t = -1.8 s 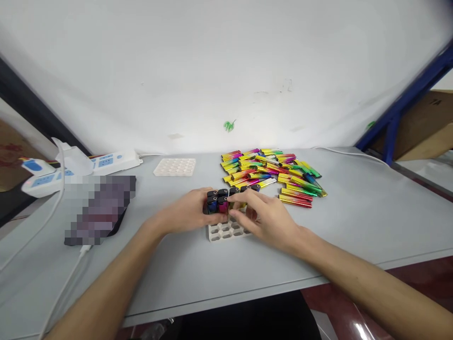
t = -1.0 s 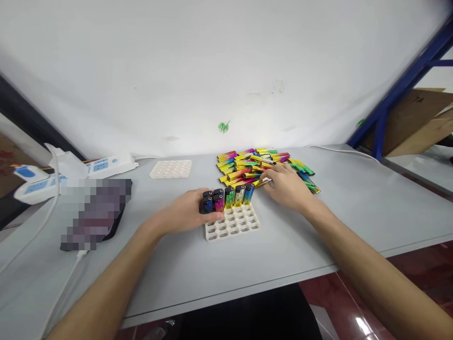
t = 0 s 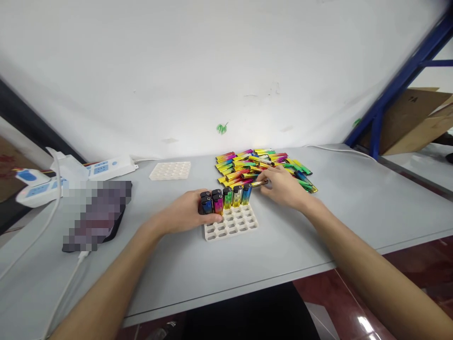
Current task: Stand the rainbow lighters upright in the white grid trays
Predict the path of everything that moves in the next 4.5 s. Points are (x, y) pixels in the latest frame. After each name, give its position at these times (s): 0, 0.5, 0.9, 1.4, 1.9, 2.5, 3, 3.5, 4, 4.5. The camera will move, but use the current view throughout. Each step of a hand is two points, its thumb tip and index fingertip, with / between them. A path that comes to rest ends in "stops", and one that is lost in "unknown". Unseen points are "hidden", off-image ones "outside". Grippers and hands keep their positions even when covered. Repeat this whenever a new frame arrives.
silver and gold lighter: (260, 183) (265, 174) (267, 173) (271, 173) (270, 173) (270, 172) (257, 186) (232, 206) (228, 202) (228, 202)
right hand: (264, 187)/(258, 185) (259, 167)/(266, 170) (266, 157)/(263, 175) (270, 157)/(277, 180) (269, 157)/(270, 182) (270, 157)/(267, 181) (258, 177)/(262, 181) (233, 209)/(236, 201) (238, 198)/(241, 196) (263, 180)/(259, 171)

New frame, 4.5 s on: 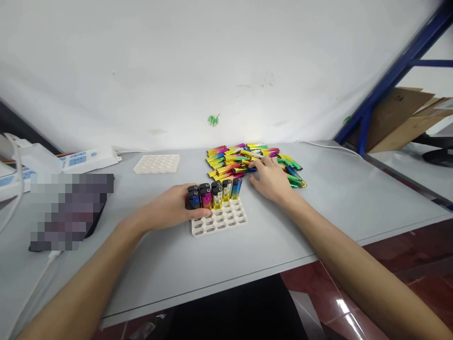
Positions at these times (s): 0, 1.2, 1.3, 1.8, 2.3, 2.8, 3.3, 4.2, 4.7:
blue and gold lighter: (250, 169) (250, 161) (253, 167) (261, 167) (259, 166) (250, 181) (230, 193) stops
left hand: (212, 211)/(202, 205) (212, 204)/(207, 197) (204, 188)/(207, 189) (192, 183)/(190, 181) (188, 192)/(193, 185) stops
right hand: (253, 175)/(250, 166) (247, 158)/(247, 168) (253, 153)/(251, 173) (259, 151)/(265, 175) (260, 149)/(257, 172) (249, 175)/(249, 168) (231, 194)/(232, 184) (248, 163)/(240, 157) (245, 153)/(249, 155)

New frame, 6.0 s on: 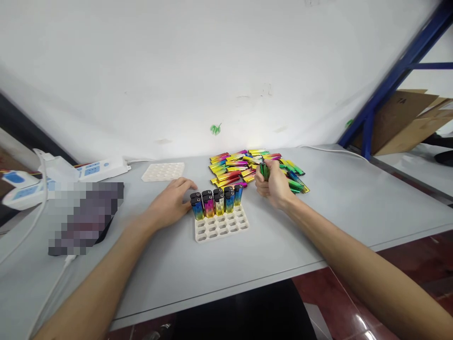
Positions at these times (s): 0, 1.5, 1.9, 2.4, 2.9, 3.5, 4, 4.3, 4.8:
green and gold lighter: (264, 171) (241, 197) stops
red and gold lighter: hidden hidden hidden (271, 194) (265, 191) (258, 187) (259, 173) (258, 170) (257, 181)
right hand: (263, 156)/(266, 177) (243, 198)/(248, 190) (244, 197)/(248, 190) (249, 180)/(252, 184) (259, 198)/(252, 190) (254, 193)/(253, 192) (252, 172)/(254, 174) (254, 165)/(256, 175) (250, 166)/(252, 176)

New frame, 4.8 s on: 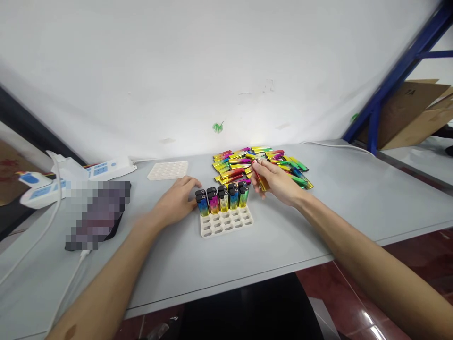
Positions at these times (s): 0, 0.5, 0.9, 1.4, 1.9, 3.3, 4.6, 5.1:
red and gold lighter: (260, 178) (264, 175) (265, 175) (263, 171) (206, 210) stops
right hand: (253, 163)/(255, 173) (260, 159)/(268, 179) (261, 159)/(267, 181) (262, 157)/(254, 173) (210, 203)/(209, 202) (192, 216)/(210, 207) (249, 187)/(243, 178) (247, 188)/(245, 184)

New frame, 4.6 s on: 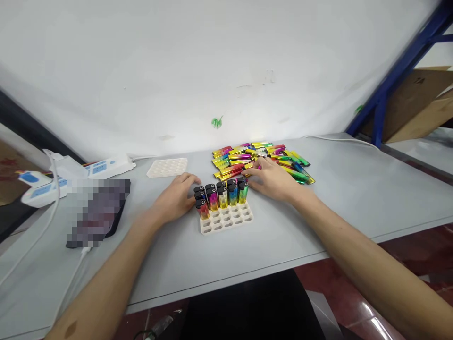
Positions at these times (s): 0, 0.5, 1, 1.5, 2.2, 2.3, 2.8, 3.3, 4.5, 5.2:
magenta and gold lighter: hidden (249, 175) (259, 166) (265, 170) (259, 173) (255, 173) (240, 175) (213, 206) stops
silver and gold lighter: hidden hidden hidden hidden hidden hidden hidden hidden (255, 154) (268, 173)
left hand: (192, 198)/(201, 188) (192, 198)/(201, 188) (193, 198)/(202, 189) (193, 198)/(201, 188) (193, 198)/(201, 187) (194, 198)/(201, 187) (198, 197)/(202, 187) (198, 196)/(202, 188) (198, 186)/(200, 186) (199, 186)/(201, 186)
right hand: (249, 182)/(243, 174) (247, 184)/(245, 180) (257, 151)/(256, 167) (261, 154)/(264, 172) (257, 156)/(253, 173) (252, 161)/(251, 172) (239, 168)/(244, 161) (215, 209)/(214, 200) (256, 153)/(261, 155) (264, 161)/(260, 166)

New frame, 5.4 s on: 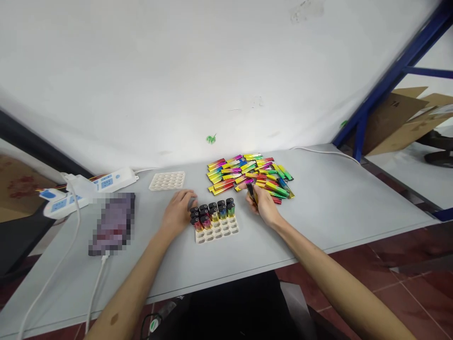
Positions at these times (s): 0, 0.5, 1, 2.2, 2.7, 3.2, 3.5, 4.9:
silver and gold lighter: (251, 193) (257, 192) (259, 192) (221, 223) (218, 219) stops
green and gold lighter: hidden hidden hidden (275, 192) (275, 192) (275, 192) (279, 190) (257, 196)
right hand: (253, 184)/(245, 193) (256, 180)/(257, 200) (257, 180)/(259, 200) (217, 230)/(221, 221) (214, 223)/(217, 214) (220, 223)/(221, 219) (280, 193)/(283, 189) (257, 183)/(253, 202)

